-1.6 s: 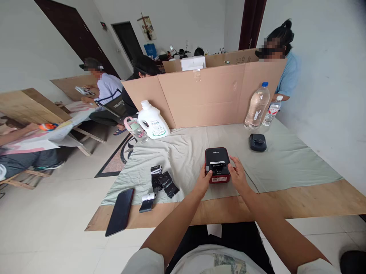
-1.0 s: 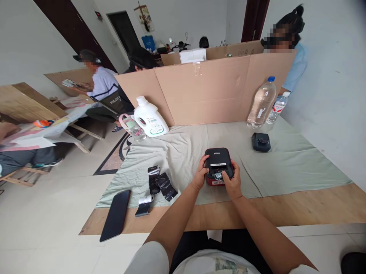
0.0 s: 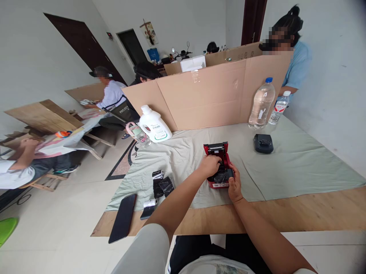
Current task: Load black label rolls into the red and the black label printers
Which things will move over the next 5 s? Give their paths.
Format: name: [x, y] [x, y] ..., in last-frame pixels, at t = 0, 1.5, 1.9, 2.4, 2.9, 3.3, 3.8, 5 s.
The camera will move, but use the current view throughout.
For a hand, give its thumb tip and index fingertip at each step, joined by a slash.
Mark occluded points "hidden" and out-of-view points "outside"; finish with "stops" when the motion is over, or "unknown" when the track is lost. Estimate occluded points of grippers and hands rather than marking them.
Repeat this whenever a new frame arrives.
black label roll with long tail: [220, 164] [161, 193] stops
black label roll: [167, 186] [167, 186] [166, 189] [199, 177] [219, 170] [219, 170] [219, 171] hidden
left hand: [220, 164]/[222, 164] [154, 181]/[155, 171] [159, 177]/[161, 170] [203, 184]/[208, 176] [219, 166]/[223, 160] [218, 167]/[220, 163] [219, 163]/[224, 162] [219, 175]/[220, 167]
right hand: [231, 178]/[230, 166] [230, 176]/[229, 166] [229, 176]/[229, 166] [210, 192]/[215, 168] [220, 187]/[219, 181] [218, 184]/[217, 179] [218, 182]/[218, 179] [219, 178]/[222, 166]

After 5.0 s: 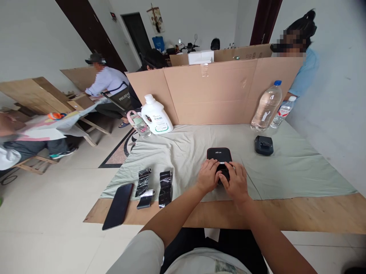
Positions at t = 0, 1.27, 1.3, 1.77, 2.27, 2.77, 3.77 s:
red label printer with black lid: [220, 164] [218, 165] [217, 165] [181, 145] [172, 146] stops
small black label printer: [264, 145] [264, 145] [264, 145] [264, 145] [264, 145] [262, 144] [216, 177]
left hand: [220, 171]/[221, 164] [213, 168]/[206, 157] [213, 167]/[205, 156] [177, 146]/[174, 139] [166, 146]/[161, 143] [217, 193]/[221, 179] [206, 186]/[209, 173]
right hand: [221, 174]/[224, 163] [221, 171]/[226, 160] [220, 170]/[225, 159] [182, 149]/[186, 139] [182, 154]/[187, 144] [253, 146]/[268, 138] [210, 185]/[221, 175]

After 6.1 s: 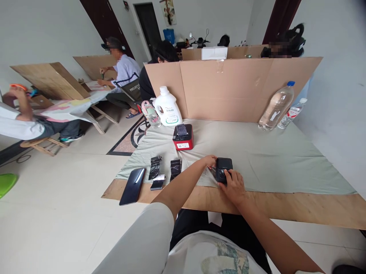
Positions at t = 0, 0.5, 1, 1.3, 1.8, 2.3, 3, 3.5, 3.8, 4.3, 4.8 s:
black label roll with long tail: [176, 168] [176, 168] [176, 168] [176, 168] [176, 168] [176, 168] [176, 168] [176, 168] [176, 168] [176, 172] [192, 170]
black label roll with short tail: hidden hidden [225, 163] [225, 163] [225, 163] [225, 163] [227, 164] [223, 165] [176, 178] [173, 180] [173, 180]
left hand: [216, 167]/[219, 160] [217, 167]/[218, 159] [218, 166]/[218, 160] [214, 161]/[214, 153] [221, 159]/[220, 147] [224, 164]/[224, 163] [226, 165]/[227, 165] [221, 162]/[223, 156] [186, 174]/[186, 168] [174, 168]/[177, 164] [187, 164]/[191, 160]
right hand: [220, 181]/[225, 170] [221, 175]/[225, 163] [230, 161]/[226, 154] [234, 162]/[231, 156] [230, 159]/[231, 149] [235, 165]/[233, 163] [236, 171]/[233, 168] stops

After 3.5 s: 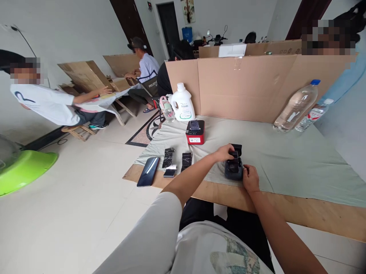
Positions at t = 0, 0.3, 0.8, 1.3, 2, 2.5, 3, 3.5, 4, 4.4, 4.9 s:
black label roll with long tail: [186, 161] [186, 161] [187, 163] [203, 162] [238, 166] [237, 164] [237, 164] hidden hidden hidden hidden
black label roll with short tail: [233, 161] [187, 168] [184, 170] stops
left hand: [231, 158]/[234, 153] [196, 166]/[196, 160] [185, 160]/[188, 156] [198, 157]/[202, 154] [234, 161]/[237, 157] [234, 161]/[235, 160] [232, 145]/[233, 141] [233, 164]/[237, 160] [234, 168]/[236, 160] [231, 166]/[234, 159] [225, 170]/[226, 163]
right hand: [245, 169]/[243, 166] [245, 168]/[243, 166] [245, 169]/[243, 166] [246, 168]/[244, 164] [234, 176]/[233, 168] [234, 175]/[233, 168] [236, 173]/[236, 167] [238, 171]/[238, 165] [237, 169]/[236, 160] [237, 168]/[236, 160] [233, 166]/[240, 153]

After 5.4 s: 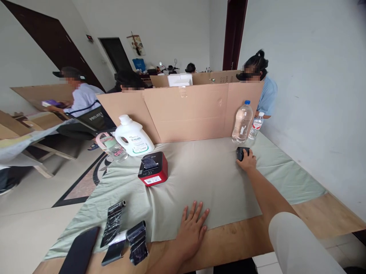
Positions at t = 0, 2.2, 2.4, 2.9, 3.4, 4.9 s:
red label printer with black lid: [153, 169] [206, 190] [206, 190] [205, 190] [206, 190] [206, 186]
left hand: [205, 225]/[209, 209] [193, 193]/[190, 182] [194, 193]/[194, 179] [193, 198]/[195, 183] [195, 196]/[193, 174] [209, 188]/[211, 181]
right hand: [236, 159]/[244, 149] [219, 184]/[208, 189] [208, 193]/[209, 194] [208, 199]/[214, 182] [208, 198]/[220, 181] [220, 202]/[218, 186]

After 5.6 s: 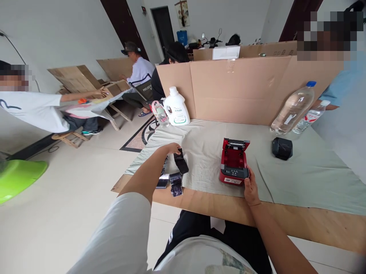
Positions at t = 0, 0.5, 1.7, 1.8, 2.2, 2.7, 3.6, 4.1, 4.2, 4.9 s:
black label roll with streaked tail: [164, 164] hidden [242, 171] [242, 169] [241, 164] [239, 165] hidden hidden hidden hidden
right hand: [247, 178]/[247, 166] [247, 178]/[247, 166] [240, 186]/[232, 173] [241, 185]/[233, 172] [242, 180]/[234, 169] [240, 177]/[232, 168] [239, 179]/[233, 171] [237, 178]/[236, 164] [237, 178]/[235, 164] [230, 174]/[239, 160]

